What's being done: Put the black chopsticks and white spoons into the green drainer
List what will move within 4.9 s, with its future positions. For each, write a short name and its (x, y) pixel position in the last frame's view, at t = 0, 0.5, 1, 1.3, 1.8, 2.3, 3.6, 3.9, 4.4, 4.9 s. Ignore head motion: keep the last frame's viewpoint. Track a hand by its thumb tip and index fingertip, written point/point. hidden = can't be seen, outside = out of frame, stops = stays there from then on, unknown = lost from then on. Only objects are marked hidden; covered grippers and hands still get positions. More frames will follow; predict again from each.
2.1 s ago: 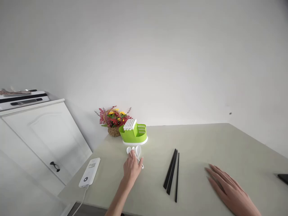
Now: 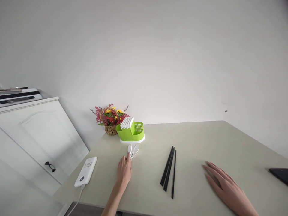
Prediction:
green drainer: (131, 131) (131, 131) (131, 131) (131, 131) (131, 131) (131, 131) (134, 130) (145, 129) (177, 127) (180, 131)
white spoon: (130, 151) (130, 150) (147, 151) (168, 150) (191, 155) (194, 158) (188, 171) stops
white spoon: (133, 151) (133, 151) (150, 151) (171, 150) (195, 156) (199, 159) (197, 170) stops
white spoon: (136, 151) (136, 151) (153, 151) (176, 152) (200, 160) (203, 164) (202, 171) stops
left hand: (129, 160)/(130, 154) (129, 160)/(130, 154) (144, 162)/(146, 153) (167, 161)/(168, 153) (188, 169)/(192, 158) (192, 175)/(196, 160) (133, 124)/(131, 120) (146, 123)/(144, 118) (185, 121)/(182, 117) (173, 125)/(175, 124)
right hand: (208, 177)/(204, 166) (208, 177)/(205, 166) (208, 177)/(205, 166) (208, 175)/(205, 165) (210, 174)/(210, 159) (210, 174)/(210, 158) (213, 174)/(215, 160) (213, 174)/(215, 160) (214, 172)/(214, 159) (215, 172)/(215, 159)

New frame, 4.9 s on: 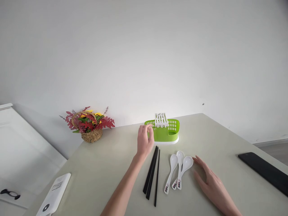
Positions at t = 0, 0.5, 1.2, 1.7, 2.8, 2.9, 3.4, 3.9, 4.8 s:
pair of black chopsticks: (150, 170) (150, 170) (148, 168) (145, 162) (140, 159) (141, 158) (149, 113) (153, 124) (149, 122)
left hand: (152, 129)/(154, 127) (148, 172)/(147, 172) (145, 175)/(144, 175) (148, 174)/(147, 177) (142, 165)/(143, 165) (143, 165)/(144, 166) (132, 159)/(135, 168) (132, 162)/(135, 173) (149, 173)/(145, 176)
right hand: (196, 171)/(195, 157) (185, 146)/(183, 137) (176, 143)/(172, 136) (173, 147)/(169, 137) (133, 146)/(139, 152) (134, 145)/(139, 150) (151, 96)/(155, 102) (150, 111)/(152, 114) (152, 142)/(152, 144)

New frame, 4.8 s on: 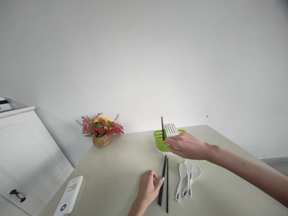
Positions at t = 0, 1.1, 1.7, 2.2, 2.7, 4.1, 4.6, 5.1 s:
pair of black chopsticks: (162, 181) (155, 172) (145, 165) (145, 167) (150, 152) (162, 128) stops
pair of black chopsticks: (167, 184) (167, 184) (167, 184) (167, 184) (167, 184) (167, 184) (168, 179) (166, 170)
left hand: (161, 178)/(157, 180) (153, 177)/(151, 186) (146, 171)/(147, 172) (147, 178)/(149, 177) (149, 180)/(151, 184) (152, 178)/(152, 180) (165, 182)/(165, 180) unknown
right hand: (169, 146)/(168, 148) (178, 161)/(181, 166) (145, 156)/(146, 154) (142, 157)/(146, 161) (154, 133)/(159, 140) (166, 147)/(166, 150) (187, 166)/(188, 171) (187, 163)/(186, 169)

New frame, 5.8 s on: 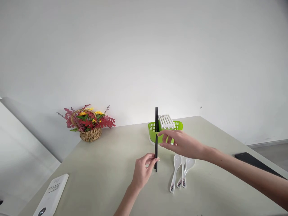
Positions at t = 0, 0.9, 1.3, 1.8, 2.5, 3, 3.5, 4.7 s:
pair of black chopsticks: (156, 154) (160, 116) (152, 120) (156, 120) stops
white spoon: (175, 172) (175, 172) (175, 172) (175, 172) (175, 172) (175, 172) (175, 172) (171, 163)
white spoon: (183, 170) (183, 170) (183, 170) (183, 170) (183, 170) (183, 170) (183, 170) (177, 162)
white spoon: (188, 168) (188, 168) (188, 168) (188, 168) (188, 168) (188, 168) (186, 168) (190, 176)
left hand: (158, 159)/(158, 158) (151, 157)/(151, 159) (151, 157)/(152, 161) (150, 156)/(151, 163) (152, 156)/(152, 163) (152, 156)/(153, 163) (153, 157)/(154, 164) (172, 169)/(172, 166)
right hand: (160, 144)/(158, 139) (166, 100)/(170, 105) (152, 109)/(154, 111) (153, 109)/(153, 108) (194, 155)/(187, 152) (199, 163)/(189, 161) (199, 165)/(189, 165) (200, 173)/(189, 172)

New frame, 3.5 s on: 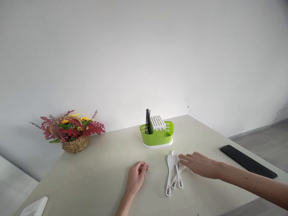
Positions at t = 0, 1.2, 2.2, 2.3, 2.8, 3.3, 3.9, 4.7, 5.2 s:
white spoon: (170, 173) (166, 166) (158, 160) (158, 160) (158, 161) (158, 160) (159, 161) (155, 165) hidden
white spoon: (177, 169) (171, 164) (163, 158) (163, 158) (164, 159) (164, 159) (165, 160) (166, 158) (167, 156)
white spoon: (181, 169) (184, 177) (183, 174) (183, 173) (178, 172) (166, 134) (149, 137) (144, 134) (144, 133)
left hand: (147, 163)/(149, 170) (167, 173)/(167, 169) (156, 166)/(157, 164) (156, 166)/(157, 165) (156, 167)/(157, 166) (156, 167)/(157, 166) stops
right hand: (192, 164)/(183, 165) (194, 172)/(184, 173) (197, 168)/(199, 175) (194, 178)/(189, 175) (192, 181)/(186, 180) (169, 132)/(167, 129) (145, 136)/(146, 132) (144, 133)/(147, 129) (139, 146)/(136, 136)

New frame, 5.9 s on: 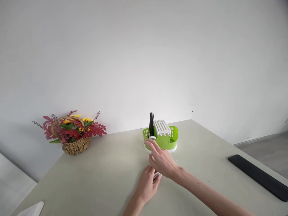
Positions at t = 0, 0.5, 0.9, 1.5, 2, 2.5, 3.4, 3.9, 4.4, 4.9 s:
white spoon: hidden (163, 168) (163, 167) (147, 158) (141, 158) (143, 157) (144, 156) (163, 160) (171, 173) (138, 129)
white spoon: (174, 161) (169, 166) (170, 167) (173, 155) (155, 122) (148, 130) (148, 136) stops
left hand: (160, 175)/(162, 172) (161, 175)/(160, 177) (160, 174)/(160, 178) (148, 163)/(151, 169) (143, 161)/(147, 169) (144, 161)/(148, 169) (144, 163)/(149, 166) (169, 181)/(172, 183) (158, 175)/(175, 170) (124, 137)/(129, 130)
right hand: (154, 154)/(146, 144) (182, 156)/(179, 152) (175, 162)/(173, 161) (184, 147)/(181, 150) (161, 115)/(160, 116) (153, 132)/(148, 132) (155, 147)/(153, 146) (162, 159)/(161, 171) (168, 173)/(175, 190) (190, 166)/(186, 159)

